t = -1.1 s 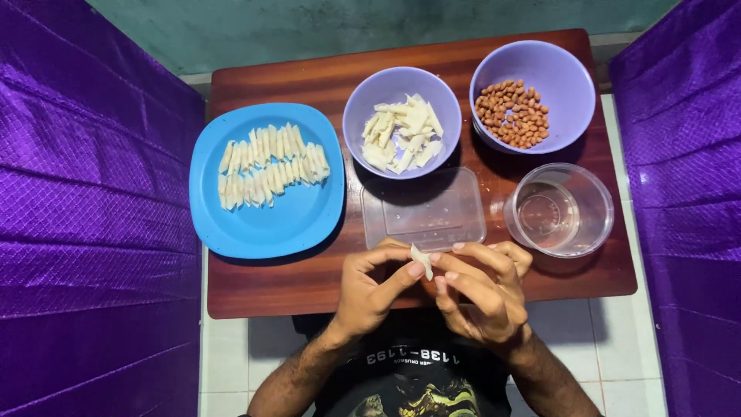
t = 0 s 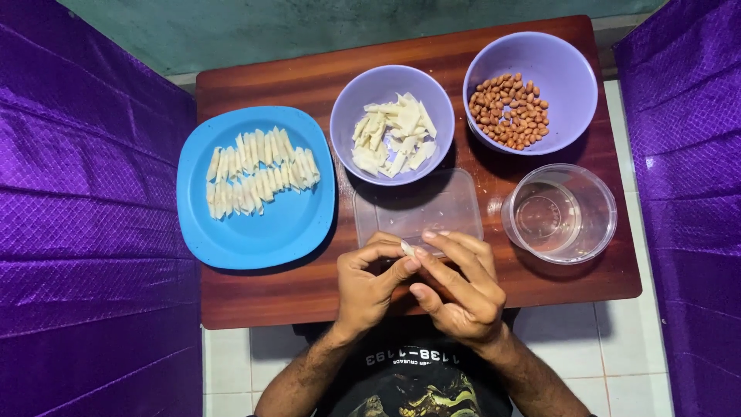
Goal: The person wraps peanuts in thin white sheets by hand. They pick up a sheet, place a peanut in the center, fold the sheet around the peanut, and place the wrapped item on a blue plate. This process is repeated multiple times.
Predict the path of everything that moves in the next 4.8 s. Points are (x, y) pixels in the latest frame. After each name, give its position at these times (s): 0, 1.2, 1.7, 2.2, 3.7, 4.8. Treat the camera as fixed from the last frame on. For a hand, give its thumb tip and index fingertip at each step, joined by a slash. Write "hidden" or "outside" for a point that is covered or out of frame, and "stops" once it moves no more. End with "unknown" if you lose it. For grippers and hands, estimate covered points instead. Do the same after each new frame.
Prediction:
white sheet wrapped around a peanut: (409, 250) (414, 248) (415, 250) (418, 253) (425, 267) (317, 285)
left hand: (419, 260)/(415, 254) (420, 254)/(421, 253) (421, 255)/(422, 250) (424, 259)/(423, 250) (432, 269)/(415, 233) (324, 287)/(308, 271)
right hand: (416, 287)/(419, 251) (417, 274)/(425, 244) (416, 280)/(440, 252) (424, 263)/(441, 243) (423, 264)/(435, 252) (324, 283)/(300, 257)

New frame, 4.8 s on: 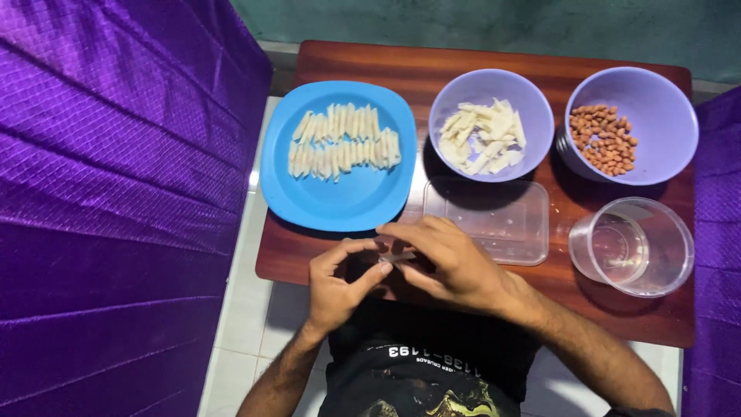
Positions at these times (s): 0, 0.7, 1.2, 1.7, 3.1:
white sheet wrapped around a peanut: (390, 259) (349, 187) hidden hidden hidden
left hand: (392, 264)/(380, 244) (346, 194)/(338, 173) (345, 171)/(344, 161) (351, 167)/(344, 152) (424, 180)/(425, 139)
right hand: (399, 259)/(386, 226) (357, 185)/(328, 171) (354, 145)/(334, 145) (354, 139)/(337, 133) (504, 140)/(484, 125)

